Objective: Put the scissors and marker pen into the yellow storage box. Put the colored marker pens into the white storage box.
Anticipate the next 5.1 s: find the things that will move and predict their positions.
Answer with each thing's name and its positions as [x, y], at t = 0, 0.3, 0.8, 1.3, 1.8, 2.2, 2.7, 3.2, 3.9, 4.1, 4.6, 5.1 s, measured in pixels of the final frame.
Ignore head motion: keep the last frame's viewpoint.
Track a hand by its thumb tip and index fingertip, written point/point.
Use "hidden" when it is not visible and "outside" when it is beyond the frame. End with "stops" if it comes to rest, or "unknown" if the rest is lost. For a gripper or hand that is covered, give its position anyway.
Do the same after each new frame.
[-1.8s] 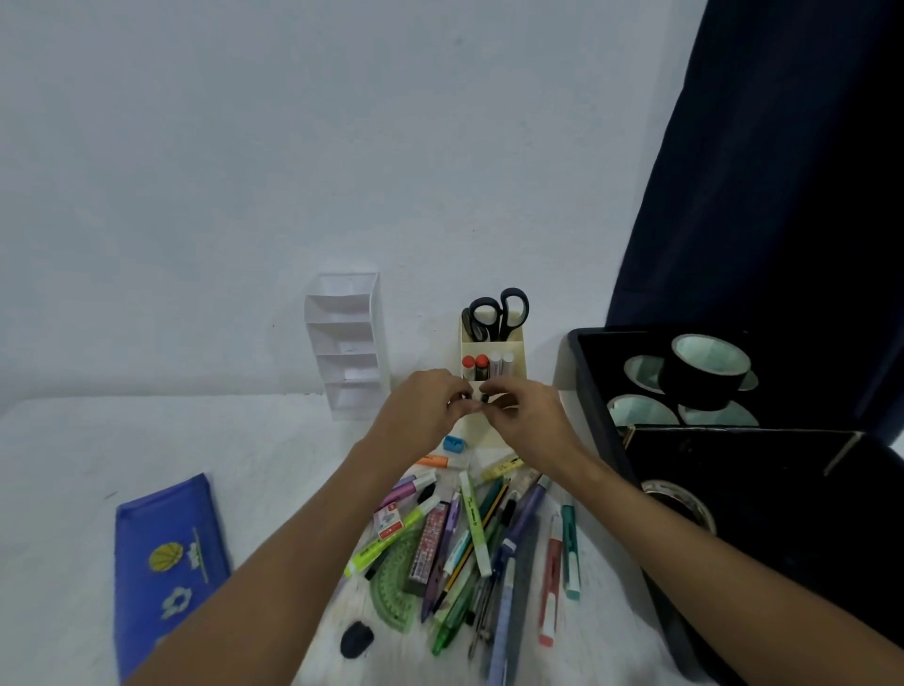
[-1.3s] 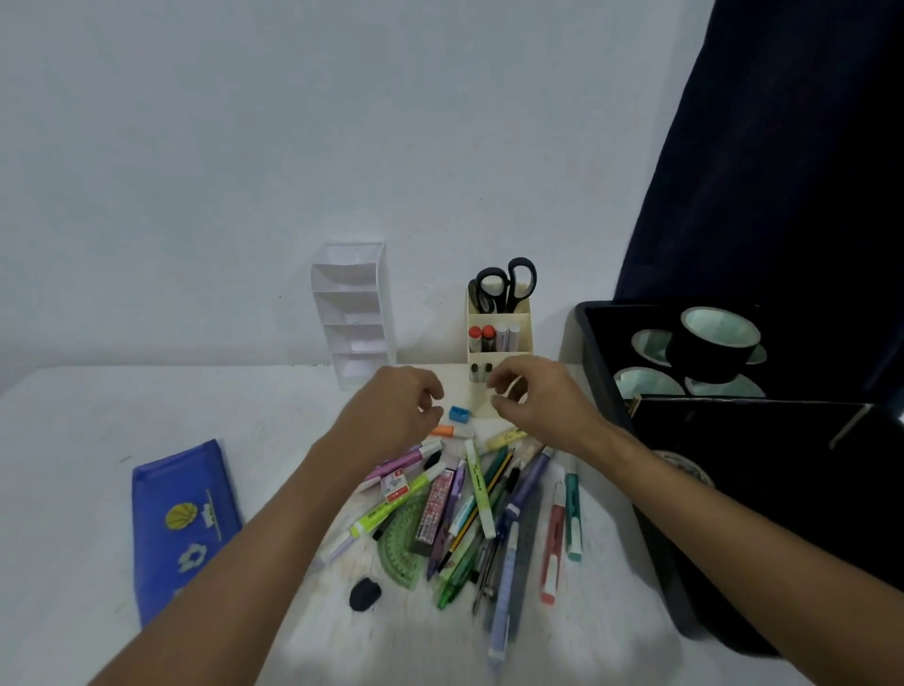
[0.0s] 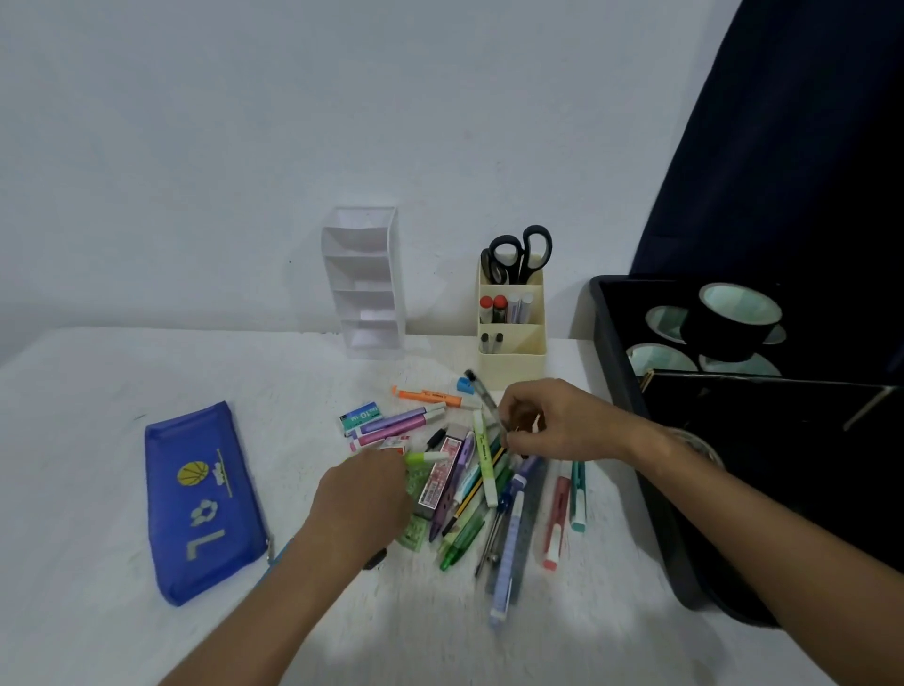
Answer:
clear pen with black cap: hidden [405, 432] [472, 319] [528, 274] [518, 320] [509, 340] [521, 342] [512, 342] [494, 344] stops
clear pen with black cap: [487, 400] [509, 394] [525, 339] [569, 292] [537, 330] [526, 340] [534, 342] [522, 342] [514, 344] stops
purple highlighter: [393, 419] [393, 419] [393, 419] [393, 419] [393, 419] [393, 419] [393, 419] [393, 419] [393, 419] [393, 419] [351, 408] [344, 401]
orange highlighter: [435, 397] [435, 397] [435, 397] [435, 397] [435, 397] [435, 397] [435, 397] [435, 397] [435, 397] [404, 398] [399, 406] [395, 353]
left hand: [404, 476]/[400, 476] [406, 424]/[405, 421] [467, 314]/[469, 297] [529, 256]/[540, 238] [521, 317]/[526, 312] [510, 351]/[518, 315] [504, 344]/[507, 336] [491, 347]/[496, 336] [346, 410]/[361, 397] [349, 423]/[354, 413] [366, 427]/[375, 425] [347, 418]/[352, 434]
right hand: [503, 439]/[500, 430] [505, 426]/[487, 339] [520, 323]/[509, 338] [563, 289]/[562, 281] [529, 335]/[525, 325] [525, 352]/[517, 332] [524, 355]/[518, 336] [517, 350]/[508, 336] [424, 395]/[413, 388] [427, 403]/[422, 392] [410, 403]/[416, 392] [403, 365]/[383, 339]

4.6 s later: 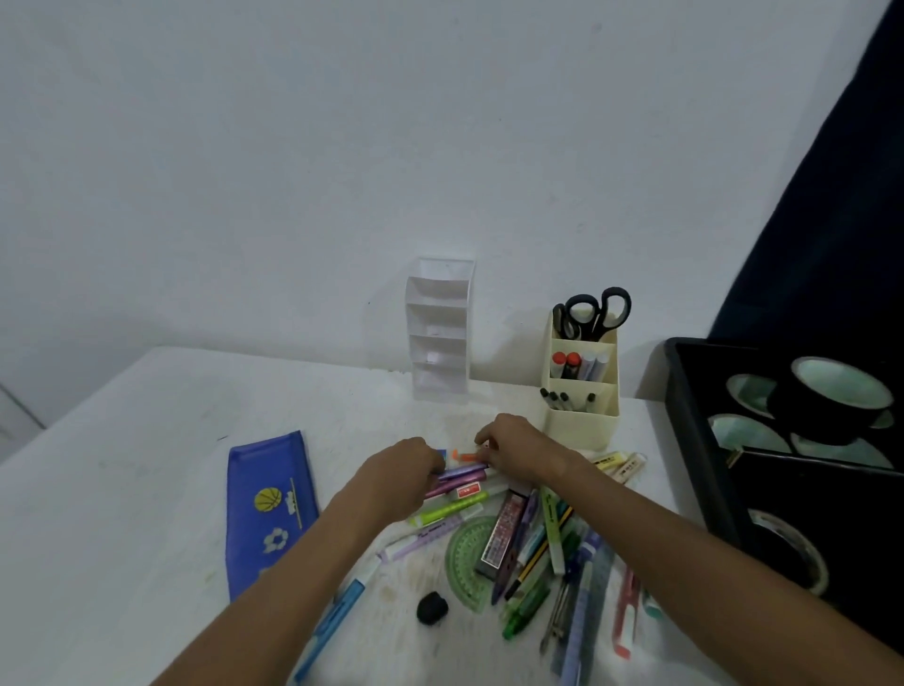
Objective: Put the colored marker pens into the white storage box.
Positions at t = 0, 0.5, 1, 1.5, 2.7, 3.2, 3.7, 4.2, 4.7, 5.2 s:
purple highlighter: [458, 471] [453, 461] [406, 303] [414, 277] [407, 297] stops
orange highlighter: [470, 457] [479, 408] [481, 319] [443, 276] [421, 295] stops
blue highlighter: [336, 617] [336, 617] [336, 617] [336, 617] [336, 617] [336, 617] [336, 617] [336, 617] [327, 626] [343, 369]
pink highlighter: [455, 484] [455, 484] [455, 484] [455, 484] [455, 484] [455, 484] [455, 484] [455, 484] [449, 432] [443, 377]
left hand: [431, 471]/[438, 469] [415, 461]/[418, 477] [404, 305]/[395, 302] [423, 276]/[408, 278] [403, 298]/[402, 310] [413, 298]/[416, 296] [416, 304]/[419, 294] [360, 557]/[350, 547] [322, 663]/[314, 634] [346, 367]/[344, 353]
right hand: [474, 451]/[479, 439] [475, 415]/[456, 386] [480, 314]/[480, 276] [443, 283]/[439, 271] [418, 296]/[413, 304] [439, 316]/[423, 288] [438, 348]/[429, 293] [425, 480]/[411, 473] [425, 508]/[414, 514] [411, 340]/[398, 328]

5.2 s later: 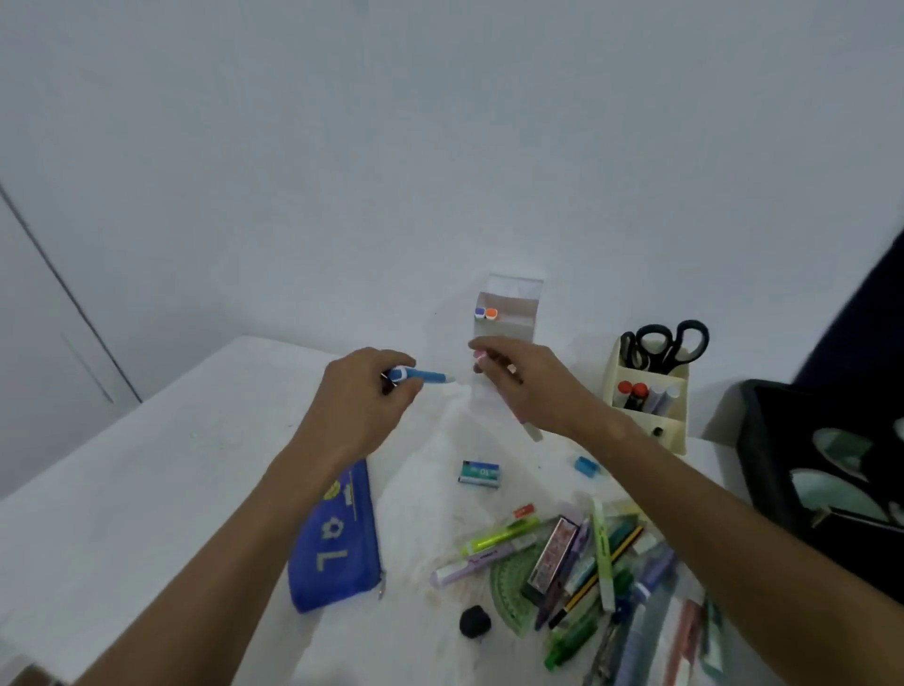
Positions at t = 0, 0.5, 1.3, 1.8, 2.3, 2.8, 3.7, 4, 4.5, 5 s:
blue highlighter: [418, 376] [491, 289] [500, 313] stops
pink highlighter: [506, 395] [535, 288] [518, 320] stops
neon yellow-green highlighter: [504, 535] [504, 535] [504, 535] [504, 535] [504, 535] [504, 535] [471, 530] [462, 504] [449, 372] [471, 323]
pale lilac highlighter: [486, 557] [486, 557] [486, 557] [486, 557] [486, 557] [486, 557] [477, 577] [486, 533] [531, 366] [505, 332]
left hand: [419, 374]/[416, 361] [464, 282]/[488, 273] [499, 312]/[494, 314] [511, 317]/[506, 303] [504, 323]/[510, 305] [478, 467]/[475, 451] [452, 525]/[458, 527] [442, 482]/[452, 492] [446, 328]/[444, 349] [469, 313]/[467, 308]
right hand: [480, 356]/[468, 343] [551, 282]/[536, 268] [523, 319]/[502, 301] [522, 324]/[500, 306] [518, 332]/[504, 305] [545, 488]/[533, 488] [485, 570]/[481, 558] [496, 537]/[490, 523] [529, 339]/[525, 321] [495, 338]/[495, 321]

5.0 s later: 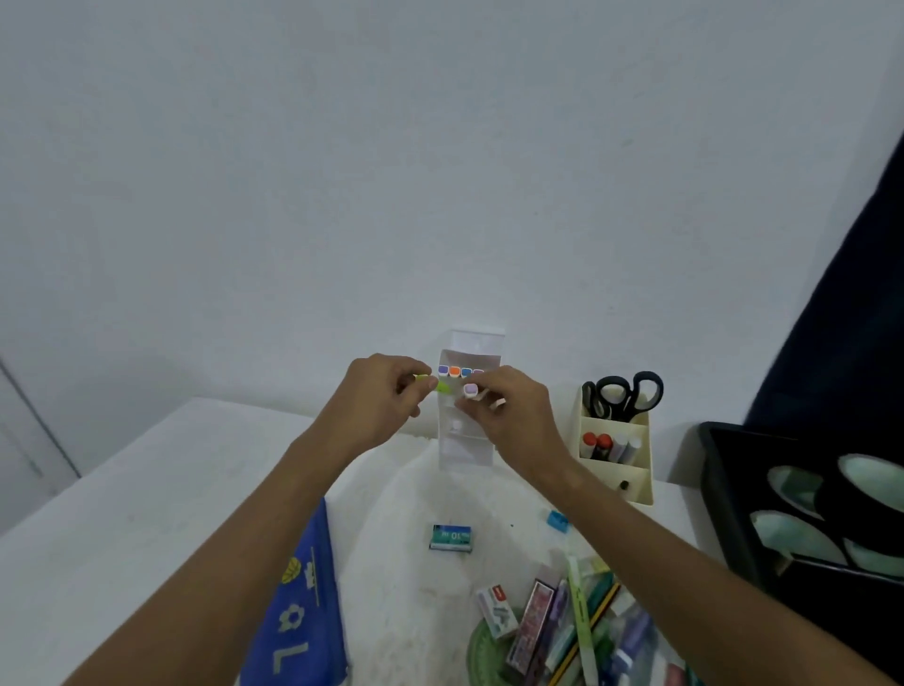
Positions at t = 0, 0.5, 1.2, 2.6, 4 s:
neon yellow-green highlighter: [435, 383] [437, 396] [445, 404] stops
pale lilac highlighter: [470, 392] [458, 402] stops
pale periwinkle highlighter: outside outside outside outside [486, 448]
pastel green highlighter: [582, 621] [582, 621] [582, 621] [587, 643] [564, 474]
left hand: [432, 375]/[431, 368] [430, 396]/[434, 397] [445, 400]/[446, 401] [574, 661]/[558, 642] [471, 457]/[463, 466]
right hand: [460, 398]/[460, 381] [451, 402]/[454, 389] [457, 406]/[457, 403] [561, 589]/[597, 593] [559, 460]/[573, 436]

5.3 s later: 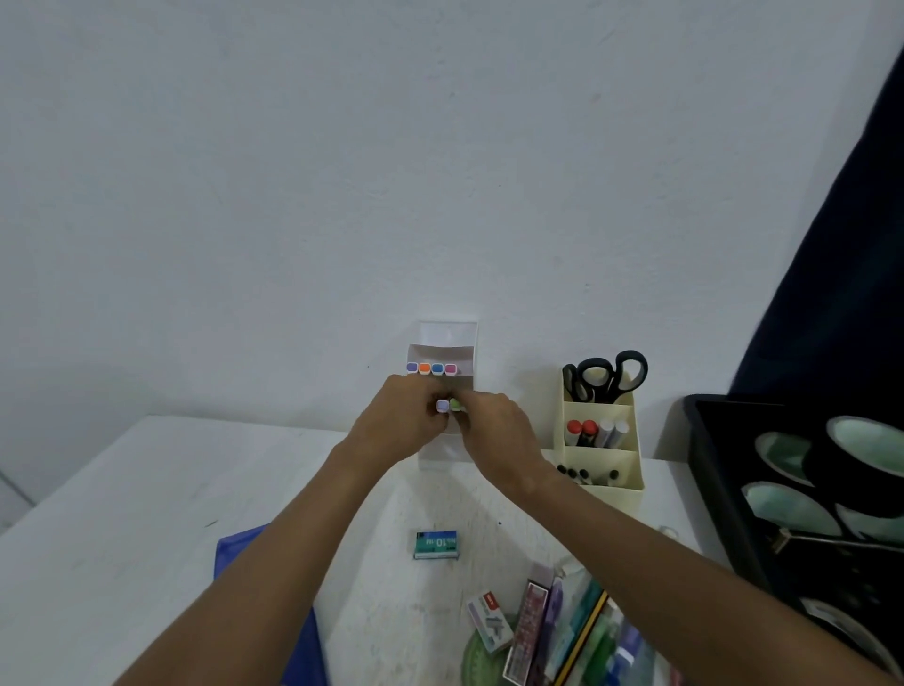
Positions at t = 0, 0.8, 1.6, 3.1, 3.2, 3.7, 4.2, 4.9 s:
pastel yellow highlighter: hidden hidden hidden [534, 483] [512, 474] [411, 413] [408, 426] [410, 432]
pale peach highlighter: hidden hidden hidden [607, 562] [589, 550] [480, 414] [447, 429] [433, 431]
left hand: [448, 404]/[448, 398] [444, 395]/[436, 390] [527, 548]/[526, 527] [543, 479]/[539, 472] [521, 466]/[520, 453] [414, 412]/[416, 397] [412, 426]/[412, 416] [418, 428]/[418, 419]
right hand: [452, 408]/[449, 402] [452, 420]/[451, 401] [592, 560]/[576, 548] [616, 543]/[606, 512] [590, 519]/[567, 494] [468, 421]/[483, 414] [440, 431]/[439, 418] [431, 437]/[430, 419]

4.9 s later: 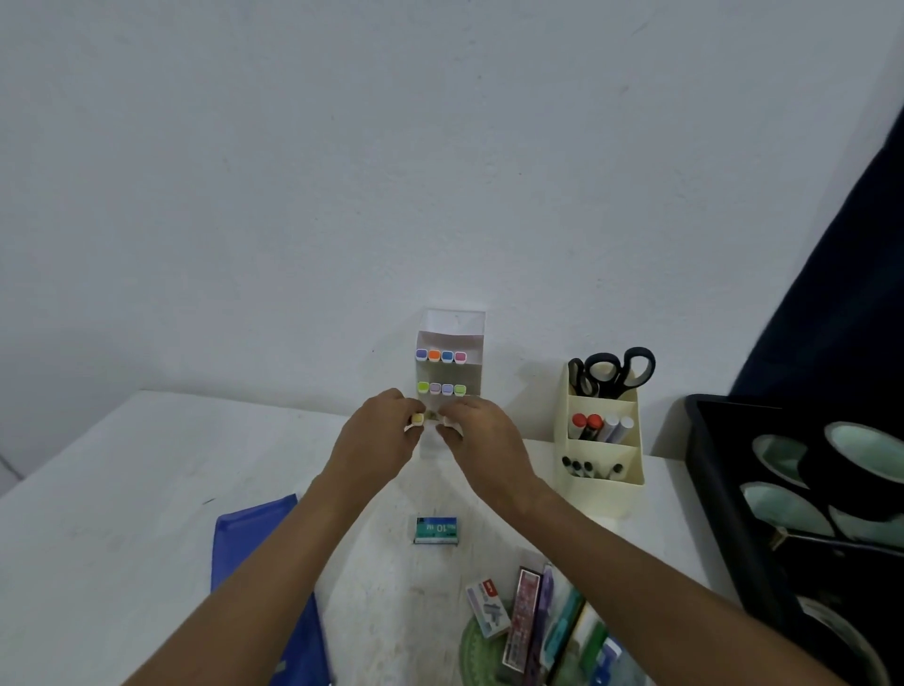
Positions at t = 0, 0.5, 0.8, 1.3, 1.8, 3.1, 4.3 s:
violet highlighter: [642, 628] [642, 628] [642, 628] [642, 628] [642, 628] [694, 539] [480, 416]
coral red highlighter: outside outside outside outside outside outside [443, 412]
left hand: [425, 415]/[424, 406] [428, 411]/[427, 405] [428, 413]/[426, 406] [433, 437]/[429, 405] [566, 579]/[562, 556] outside [453, 408]/[447, 399]
right hand: [438, 424]/[437, 407] [431, 429]/[431, 415] [431, 427]/[431, 413] [444, 453]/[439, 429] [637, 598]/[622, 580] [696, 504]/[683, 470] [479, 419]/[466, 398]

